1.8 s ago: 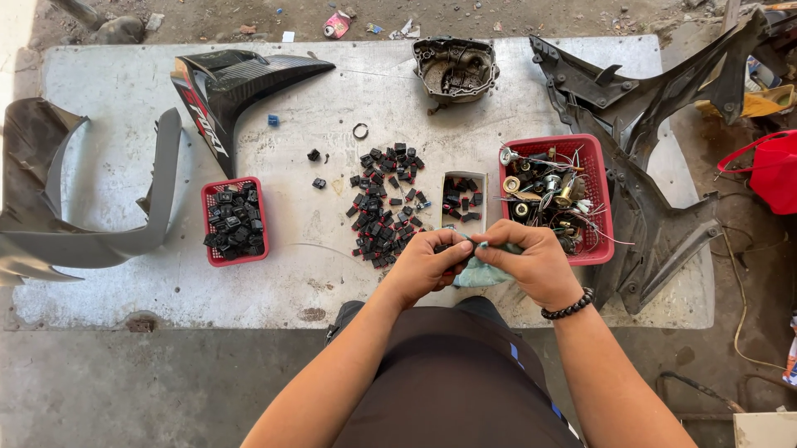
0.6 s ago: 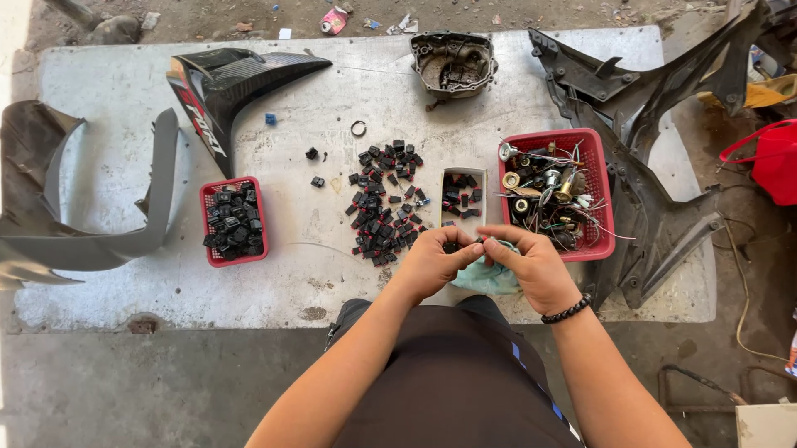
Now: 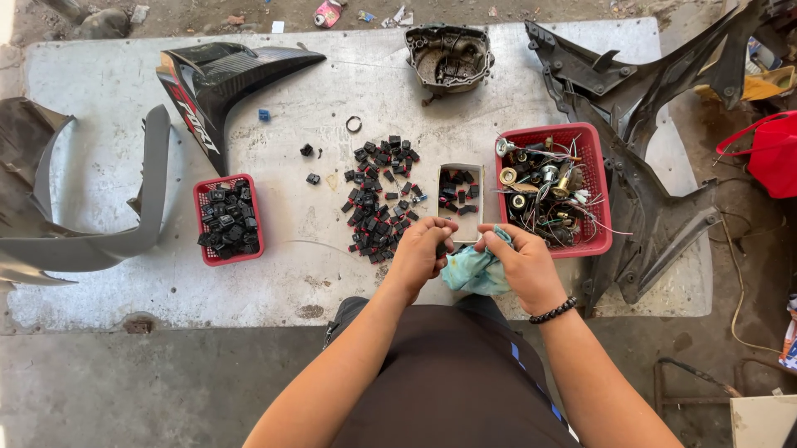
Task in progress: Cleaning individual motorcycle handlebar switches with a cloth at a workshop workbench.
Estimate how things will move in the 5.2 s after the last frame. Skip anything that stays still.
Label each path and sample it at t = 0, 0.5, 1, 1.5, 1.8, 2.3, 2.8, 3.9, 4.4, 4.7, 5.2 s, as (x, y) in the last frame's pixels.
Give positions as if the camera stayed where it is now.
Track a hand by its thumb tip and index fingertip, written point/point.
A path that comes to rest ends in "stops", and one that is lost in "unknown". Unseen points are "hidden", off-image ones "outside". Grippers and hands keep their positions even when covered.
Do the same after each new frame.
light blue cloth: (476, 269) (473, 269) (450, 273) (441, 276) (444, 279) (456, 270) (456, 275) (487, 268) (491, 274) (488, 265) (467, 258)
black switch with red button: hidden hidden (428, 251) (428, 251) (430, 253) (429, 253) (439, 253) (468, 258) (477, 251) (468, 235) (454, 250)
left hand: (445, 229)/(455, 228) (453, 234)/(456, 226) (438, 268)/(441, 264) (424, 254)/(418, 245) (429, 253)/(425, 243) (429, 252)/(427, 243) (442, 254)/(446, 239) (462, 250)/(458, 250) (477, 256)/(472, 246) (462, 245)/(456, 235) (464, 251)/(461, 243)
right hand: (487, 234)/(479, 227) (485, 242)/(483, 231) (446, 264)/(443, 259) (420, 252)/(432, 248) (433, 254)/(434, 251) (436, 259)/(438, 255) (460, 248)/(458, 251) (498, 241)/(491, 240) (495, 239)/(485, 253) (523, 216)/(492, 228) (473, 228)/(465, 248)

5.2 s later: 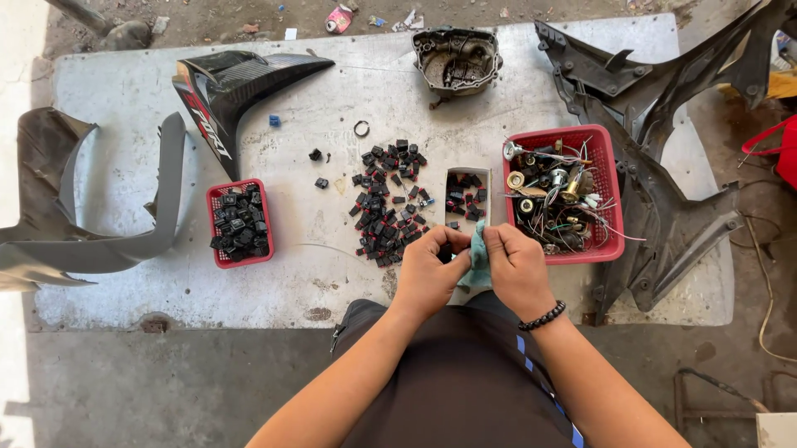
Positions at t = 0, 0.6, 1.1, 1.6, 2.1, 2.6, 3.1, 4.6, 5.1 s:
light blue cloth: (478, 259) (494, 258) (490, 258) (487, 260) (483, 254) (500, 266) (495, 274) (488, 247) (495, 229)
black switch with red button: (466, 250) (479, 227) (480, 229) (480, 232) (472, 251) (478, 236) (487, 244) (477, 235) (489, 238)
left hand: (475, 251)/(472, 243) (475, 237)/(475, 224) (474, 238)/(474, 226) (479, 239)/(478, 232) (465, 230)/(474, 241) (465, 236)/(476, 247) (472, 247)/(479, 256) (478, 237)/(473, 233) (483, 241)/(492, 246)
right hand: (484, 227)/(476, 248) (507, 222)/(500, 222) (491, 234)/(488, 241) (494, 223)/(486, 241) (474, 234)/(483, 225) (521, 238)/(504, 230) (507, 244)/(500, 244) (519, 219)/(508, 221) (534, 224)/(524, 235)

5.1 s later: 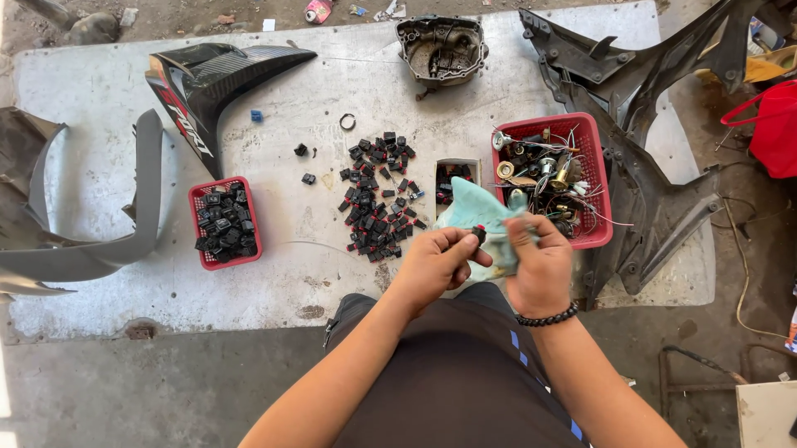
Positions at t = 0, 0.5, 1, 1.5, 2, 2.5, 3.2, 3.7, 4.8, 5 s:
light blue cloth: (483, 224) (463, 225) (480, 279) (476, 291) (479, 271) (479, 284) (450, 232) (464, 275) (414, 263) (411, 254)
black switch with red button: (478, 234) (475, 245) (474, 251) (476, 265) (477, 215) (478, 167) stops
small black switch: hidden hidden hidden hidden (441, 251) (444, 247) (467, 239) (466, 247) (445, 215) (439, 209)
left hand: (472, 237)/(481, 242) (467, 243)/(477, 253) (461, 241)/(466, 255) (469, 254)/(468, 273) (443, 263)/(450, 247) (468, 250)/(464, 232) (463, 239)/(459, 240) (461, 244)/(460, 239) (448, 222)/(442, 217) (445, 218)/(439, 208)
right hand: (521, 218)/(512, 230) (475, 244)/(483, 244) (489, 249)/(519, 276) (484, 264)/(474, 269) (494, 240)/(491, 258) (494, 249)/(483, 246) (465, 251)/(468, 224) (480, 242)/(478, 246) (452, 231)/(466, 231) (446, 224)/(456, 223)

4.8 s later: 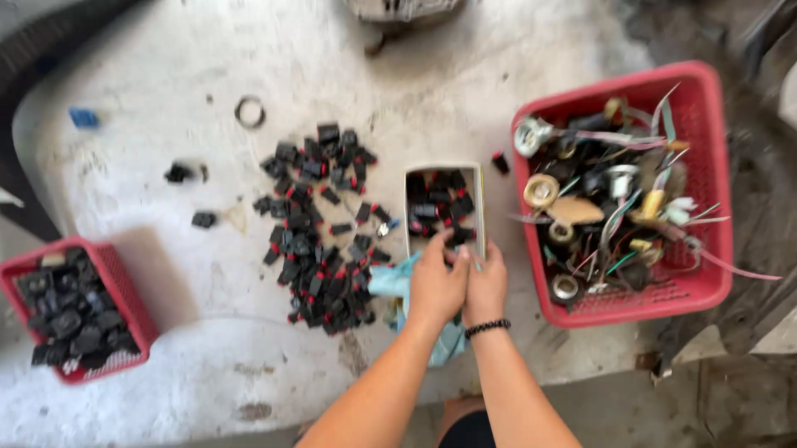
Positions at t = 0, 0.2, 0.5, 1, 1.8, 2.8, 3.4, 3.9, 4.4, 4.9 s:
light blue cloth: (411, 299) (406, 292) (420, 302) (434, 289) (427, 294) (416, 294) (407, 295) (365, 283) (364, 322) (319, 404)
black switch with red button: (501, 163) (501, 163) (501, 163) (525, 168) hidden hidden hidden hidden hidden hidden
handful of black and red switches: hidden hidden hidden hidden hidden (335, 272) (324, 262) (304, 264) (283, 329) outside
left hand: (466, 252)/(453, 234) (460, 247)/(448, 224) (485, 228)/(471, 198) (515, 199)/(504, 161) (452, 246)/(418, 209) (367, 283)/(344, 263) (343, 255)/(314, 237) (320, 254)/(317, 242) (257, 298)/(272, 283) (274, 430)/(306, 397)
right hand: (467, 248)/(488, 238) (459, 243)/(473, 231) (481, 229)/(496, 219) (509, 215)/(520, 195) (453, 256)/(456, 234) (383, 282)/(393, 291) (356, 262)/(358, 239) (341, 262)/(338, 235) (386, 305)/(385, 282) outside/(360, 430)

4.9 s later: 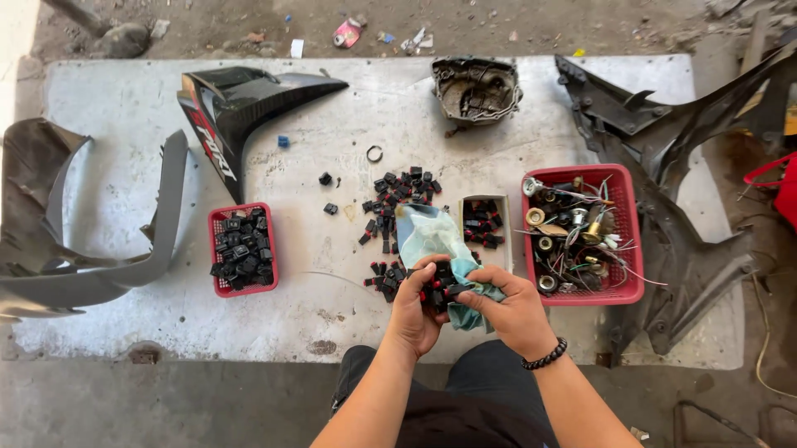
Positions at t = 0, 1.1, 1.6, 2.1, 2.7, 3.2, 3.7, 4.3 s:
light blue cloth: (448, 259) (492, 326) (507, 299) (525, 309) (535, 338) (517, 319) (523, 325) (526, 335)
handful of black and red switches: (438, 287) (464, 296) (486, 321) (489, 323) (500, 309) (475, 310) (478, 314) (488, 324)
left hand: (432, 261)/(442, 256) (488, 295)/(484, 279) (513, 319)/(512, 325) (517, 328)/(514, 327) (521, 308)/(516, 309) (499, 306)/(493, 319) (491, 287)/(502, 300) (499, 293)/(512, 290)
right hand: (458, 293)/(463, 276) (501, 282)/(499, 298) (512, 327)/(528, 324) (558, 284)/(540, 296) (556, 300)/(537, 305) (545, 294)/(532, 306) (533, 305)/(543, 325) (521, 317)/(522, 306)

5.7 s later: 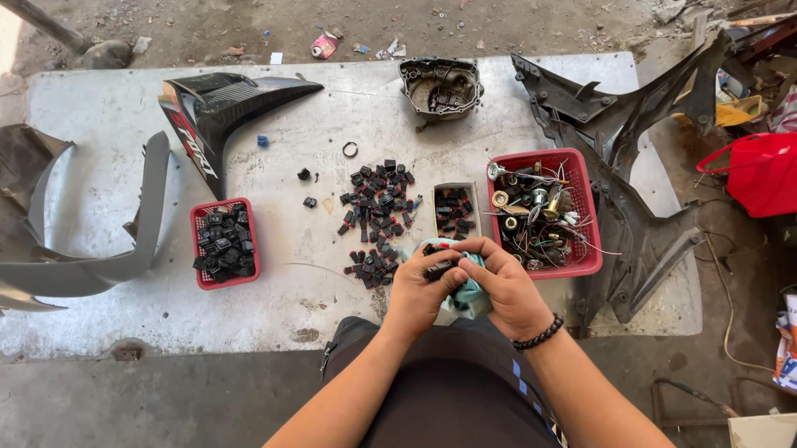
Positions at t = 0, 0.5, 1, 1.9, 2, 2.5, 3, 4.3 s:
light blue cloth: (463, 286) (461, 279) (469, 294) (477, 294) (473, 282) (469, 265) (461, 256) (463, 272)
handful of black and red switches: (437, 263) (440, 263) (440, 262) (439, 290) (438, 287) (438, 276) stops
left hand: (471, 270)/(465, 257) (477, 274)/(466, 259) (471, 270)/(467, 253) (454, 272)/(459, 297) (451, 266)/(459, 290) (456, 258)/(461, 273) (455, 262)/(457, 280) (461, 263)/(458, 278)
right hand: (466, 257)/(458, 245) (473, 247)/(468, 258) (476, 260)/(467, 267) (471, 280)/(458, 268) (473, 273)/(464, 267) (470, 262)/(466, 246) (463, 258)/(457, 246) (488, 246)/(488, 260)

